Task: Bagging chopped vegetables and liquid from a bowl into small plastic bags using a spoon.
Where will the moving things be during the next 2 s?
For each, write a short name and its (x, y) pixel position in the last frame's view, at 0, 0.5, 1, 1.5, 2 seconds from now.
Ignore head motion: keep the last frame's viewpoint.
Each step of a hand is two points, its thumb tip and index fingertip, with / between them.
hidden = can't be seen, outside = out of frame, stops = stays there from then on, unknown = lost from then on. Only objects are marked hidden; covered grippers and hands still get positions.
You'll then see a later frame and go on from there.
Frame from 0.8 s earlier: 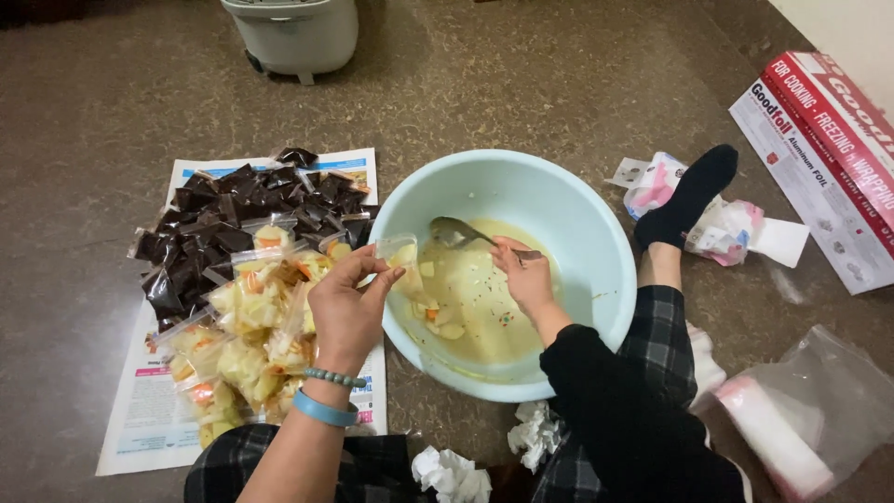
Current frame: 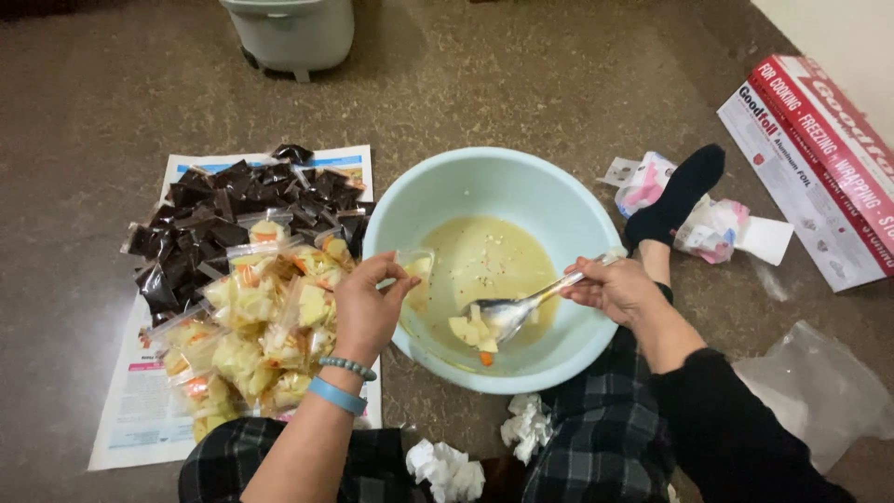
metal spoon: (531, 302) (541, 246) (488, 302) (479, 298) (501, 326)
small clear plastic bag with vegetables: (416, 277) (461, 295) (448, 298) (406, 255) (422, 232)
left hand: (414, 277)/(404, 276) (464, 314)/(456, 310) (464, 313)/(453, 310) (405, 260)/(389, 259) (416, 231)/(402, 229)
right hand: (583, 263)/(572, 274) (575, 197)/(565, 214) (508, 317)/(504, 317) (511, 328)/(500, 328) (535, 356)/(515, 348)

